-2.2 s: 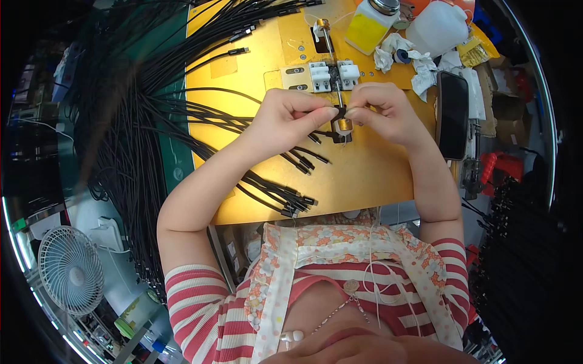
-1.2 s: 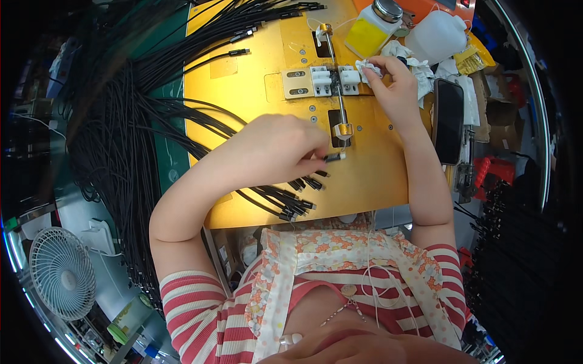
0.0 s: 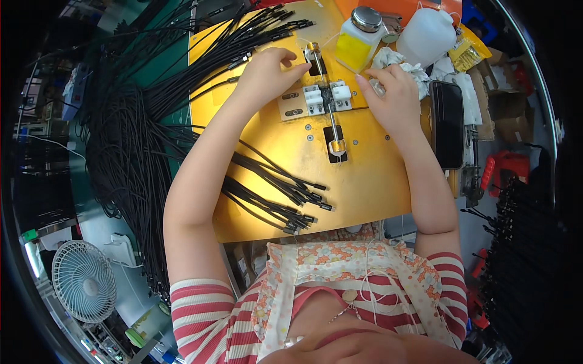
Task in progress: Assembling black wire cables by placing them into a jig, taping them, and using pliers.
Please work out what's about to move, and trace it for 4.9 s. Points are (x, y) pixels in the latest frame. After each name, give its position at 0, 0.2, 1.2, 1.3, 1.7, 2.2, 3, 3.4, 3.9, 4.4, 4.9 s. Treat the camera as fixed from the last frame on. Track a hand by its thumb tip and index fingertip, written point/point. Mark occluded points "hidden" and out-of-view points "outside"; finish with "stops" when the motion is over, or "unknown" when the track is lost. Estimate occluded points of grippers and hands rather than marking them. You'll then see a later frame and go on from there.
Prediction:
small scrap of white tape: (305, 57) (305, 57) (320, 11) (314, 37) (342, 102) (403, 53) (407, 65) (394, 66) (396, 53) (393, 54) (399, 60)
left hand: (304, 65)/(290, 64) (297, 63)/(290, 61) (297, 14)/(292, 12) (296, 46)/(293, 41) (311, 125)/(309, 114) (258, 85)/(257, 82) (260, 84)/(259, 84) (260, 84)/(260, 84) (260, 85)/(261, 84) (261, 85)/(261, 85) (243, 75)/(242, 74)
right hand: (359, 81)/(368, 77) (362, 84)/(368, 78) (368, 87)/(369, 79) (362, 91)/(365, 76) (352, 110)/(352, 104) (404, 61)/(404, 55) (410, 59)/(413, 51) (401, 62)/(400, 55) (403, 62)/(402, 51) (400, 59)/(399, 47) (400, 60)/(395, 54)

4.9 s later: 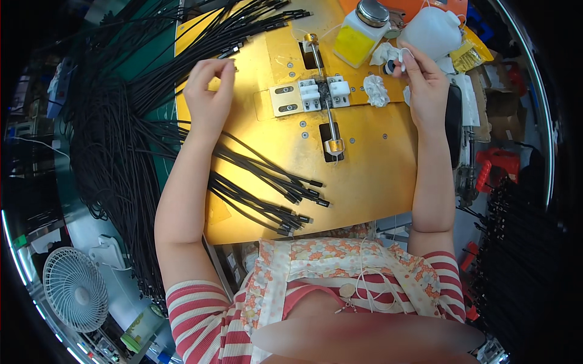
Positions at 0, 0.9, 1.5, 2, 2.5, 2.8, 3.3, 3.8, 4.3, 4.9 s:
crumpled white tissue: (375, 90) (375, 90) (375, 90) (375, 90) (376, 91) (373, 103) (367, 93) (344, 78) (337, 76) (343, 79)
left hand: (234, 66)/(233, 65) (227, 62)/(226, 63) (243, 66)/(242, 65) (296, 38)/(296, 32) (305, 41)/(305, 42) (307, 45)/(307, 45) (310, 47)/(308, 47) (317, 44)/(314, 44) (319, 42)/(319, 43) (321, 44)/(319, 42)
right hand: (403, 57)/(398, 51) (402, 59)/(402, 44) (393, 66)/(392, 57) (387, 85)/(388, 76) (382, 101)/(384, 84) (379, 109)/(379, 96) (373, 110)/(371, 98) (349, 80)/(347, 76) (341, 81)/(340, 74) (347, 95)/(351, 89)

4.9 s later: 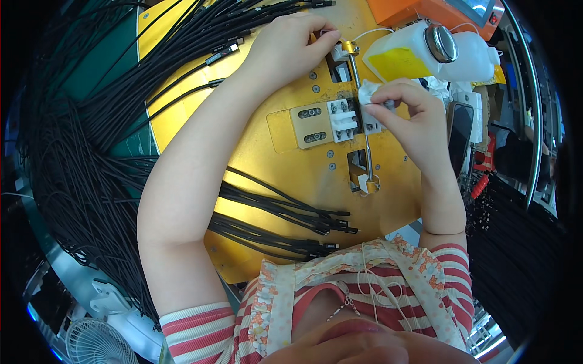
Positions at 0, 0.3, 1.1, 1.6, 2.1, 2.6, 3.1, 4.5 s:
crumpled white tissue: (369, 93) (361, 90) (390, 110) (393, 124) (396, 128) (404, 141) stops
blue spool of white tape: (433, 87) (433, 87) (433, 87) (433, 87) (433, 87) (433, 87) (440, 94) (466, 132)
left hand: (336, 39)/(328, 32) (335, 40)/(326, 34) (327, 46)/(323, 44) (332, 48)/(328, 45) (337, 49)/(334, 48) (336, 50)/(333, 48) (337, 51)/(336, 48) (396, 149)/(419, 118)
right hand: (370, 110)/(374, 103) (367, 100)/(370, 95) (409, 115)/(410, 112) (415, 127)/(414, 120) (419, 129)/(419, 121) (430, 124)/(429, 115) (431, 103)/(434, 95) (441, 150)/(443, 131)

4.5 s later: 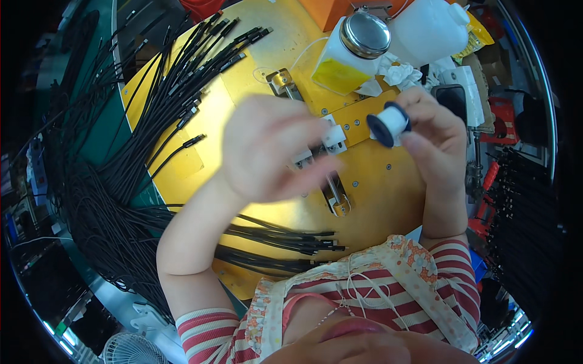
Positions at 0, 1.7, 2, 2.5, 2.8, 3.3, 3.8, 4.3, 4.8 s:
blue spool of white tape: (388, 125) (365, 196) (393, 201) (366, 181) (367, 200) (367, 211) (357, 233) (332, 242) (269, 186)
left hand: (331, 159)/(330, 124) (369, 200)/(379, 171) (376, 229)/(389, 193) (364, 198)/(364, 157) (363, 211)/(369, 178) (370, 234)/(373, 195) (363, 266)/(347, 231) (340, 249)/(347, 225) (290, 198)/(262, 165)
right hand: (400, 145)/(395, 121) (385, 196)/(394, 190) (388, 196)/(402, 189) (387, 181)/(402, 174) (388, 205)/(399, 209) (388, 248)/(398, 254) (403, 248)/(413, 256) (392, 220)/(407, 210) (365, 204)/(362, 204)

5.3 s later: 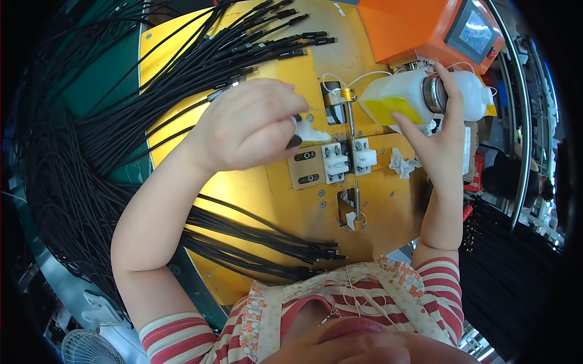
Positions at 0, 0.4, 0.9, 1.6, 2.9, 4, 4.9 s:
blue spool of white tape: (292, 132) (281, 104) (282, 99) (297, 97) (325, 102) (310, 97) (307, 105)
square bottle of yellow liquid with metal cap: (403, 99) (422, 55) (361, 8) (351, 38) stops
left hand: (295, 143)/(286, 126) (288, 108)/(282, 89) (291, 100)/(290, 80) (318, 111)/(309, 76) (338, 127)/(328, 87) (311, 104)/(323, 80) (310, 109)/(317, 95)
right hand: (400, 117)/(434, 68) (419, 65)/(454, 18) (372, 1)/outside (364, 104)/(358, 86) (370, 113)/(369, 102) (355, 95)/(355, 91) (355, 105)/(352, 100)

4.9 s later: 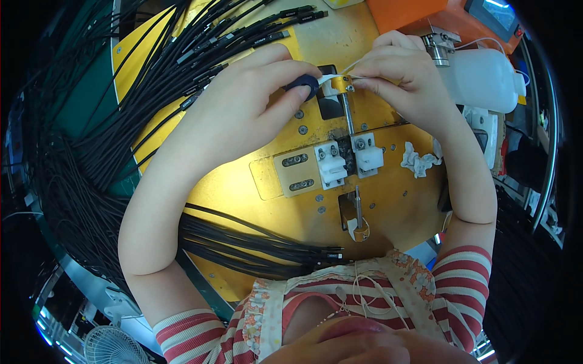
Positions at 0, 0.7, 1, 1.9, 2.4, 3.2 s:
blue spool of white tape: (303, 87) (302, 83) (301, 83) (302, 75) (315, 55) (324, 57)
left hand: (303, 93)/(313, 76) (298, 89)/(313, 71) (296, 88)/(314, 69) (311, 86)/(311, 72) (327, 73)/(323, 43) (330, 70)/(323, 33)

